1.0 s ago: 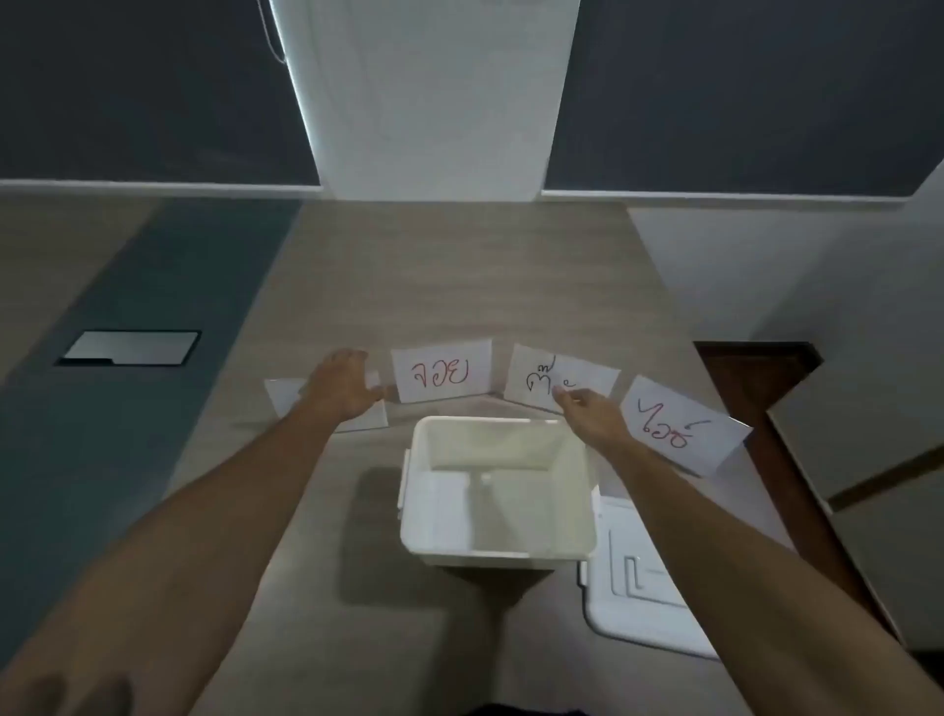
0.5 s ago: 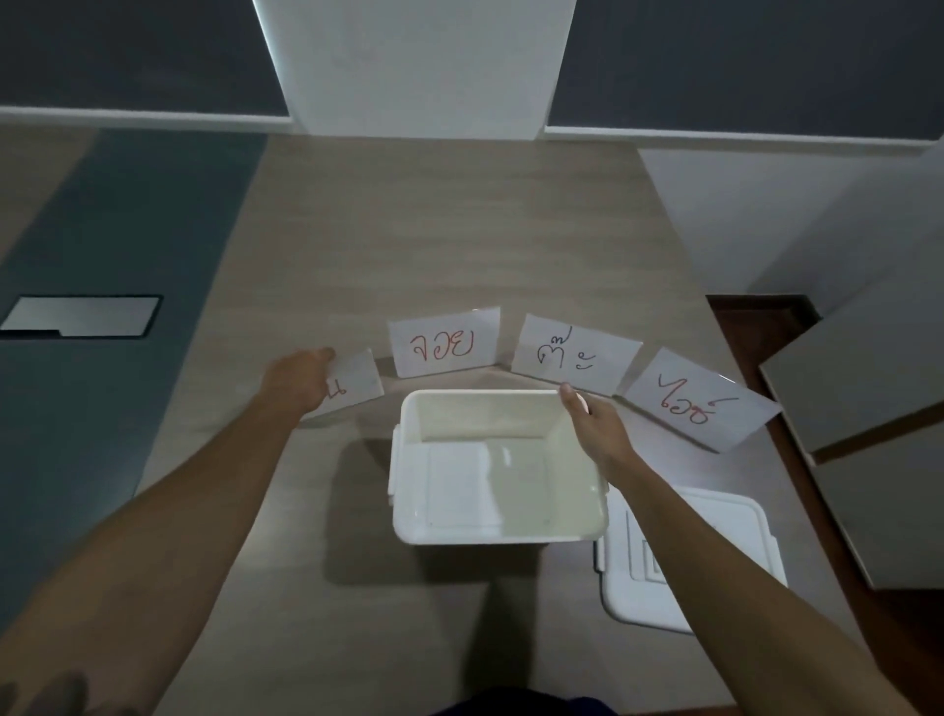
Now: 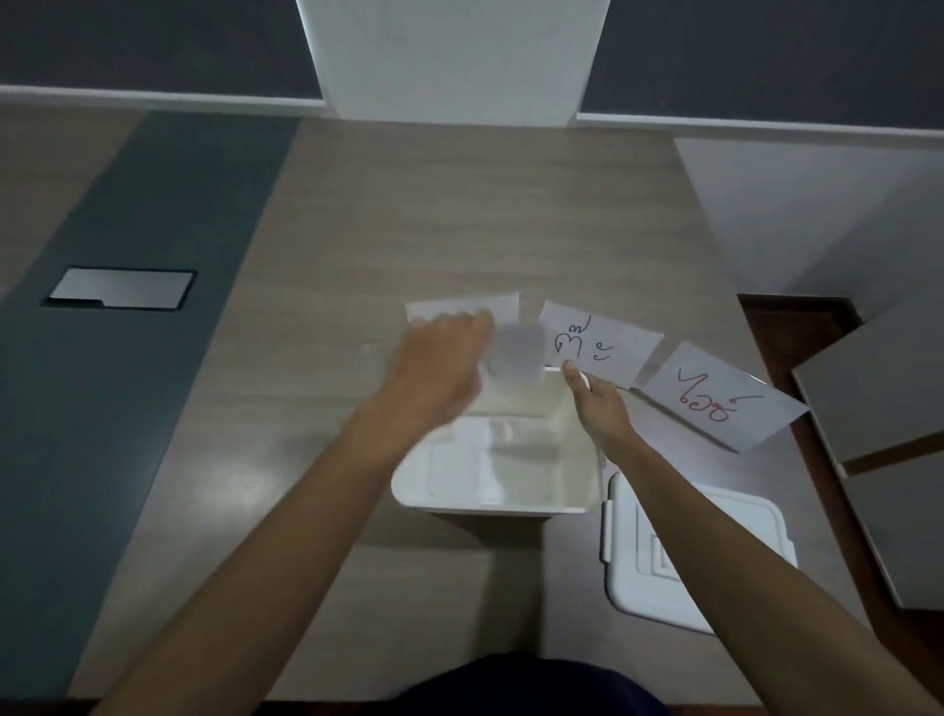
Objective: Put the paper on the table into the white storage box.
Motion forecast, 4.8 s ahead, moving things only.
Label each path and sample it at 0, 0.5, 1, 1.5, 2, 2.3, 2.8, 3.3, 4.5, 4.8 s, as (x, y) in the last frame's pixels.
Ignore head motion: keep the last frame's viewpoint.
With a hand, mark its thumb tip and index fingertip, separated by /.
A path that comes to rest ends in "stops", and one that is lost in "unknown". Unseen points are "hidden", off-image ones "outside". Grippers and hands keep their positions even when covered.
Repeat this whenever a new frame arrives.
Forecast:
white paper card with short red writing: (472, 359) (497, 490) (517, 477) stops
white paper card with red จอย: (463, 310) (463, 310) (463, 310) (471, 310) (510, 397) (510, 487) (517, 470) stops
white paper card with dark blue ต๊ะ: (597, 345) (597, 345) (597, 345) (597, 345) (597, 345) (597, 345) (597, 345) (585, 345) (523, 461) (523, 461)
white storage box: (499, 446) (498, 437) (510, 437) (508, 436) (506, 431) (502, 429) (509, 430) (513, 427) (512, 422) (531, 423)
left hand: (464, 343)/(479, 332) (522, 480)/(512, 484) (512, 344)/(507, 344) (457, 300)/(461, 286) (483, 408)/(494, 395) (519, 470)/(496, 483) (476, 415)/(471, 394) (425, 394)/(424, 362) (428, 388)/(428, 355) (456, 378)/(460, 347)
right hand: (568, 362)/(565, 391) (568, 362)/(557, 391) (573, 356)/(589, 394) (579, 356)/(589, 393) (578, 359)/(585, 397) (578, 357)/(586, 397) (579, 357)/(578, 365) (616, 336)/(607, 330) (589, 373)/(585, 366) (730, 397)/(744, 369)

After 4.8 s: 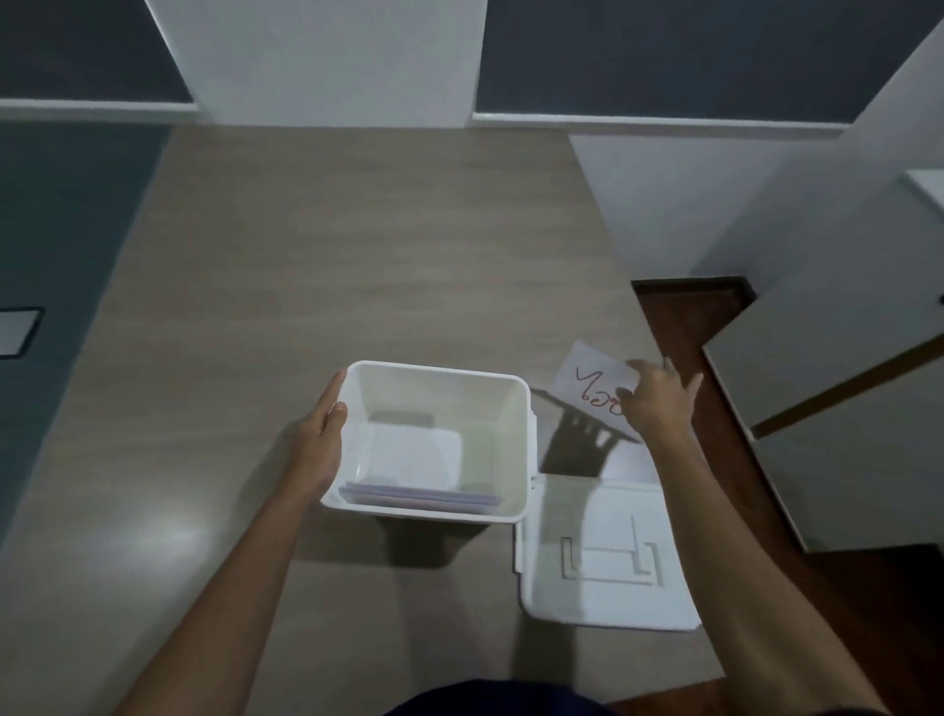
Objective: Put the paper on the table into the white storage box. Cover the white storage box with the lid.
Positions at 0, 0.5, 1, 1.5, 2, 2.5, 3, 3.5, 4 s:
white paper card with red ไอซ์: (612, 393) (472, 344) (412, 481) (435, 477) (435, 477) (435, 477) hidden hidden hidden
white plastic box lid: (611, 554) (611, 554) (611, 554) (611, 554) (642, 565) (669, 538) (529, 416) (428, 428) (416, 406)
left hand: (341, 405)/(344, 372) (345, 400)/(347, 370) (338, 404)/(342, 371) (432, 391)/(414, 358) (619, 513)/(589, 466) (645, 505)/(609, 458) (476, 390)/(432, 354) (350, 427)/(326, 412) (338, 412)/(328, 405)
right hand: (622, 392)/(633, 363) (507, 351)/(506, 331) (417, 461)/(452, 509) (592, 470)/(616, 442) (650, 566)/(693, 534) (687, 552)/(752, 557) (577, 421)/(616, 402) (477, 410)/(520, 379) (465, 385)/(518, 373)

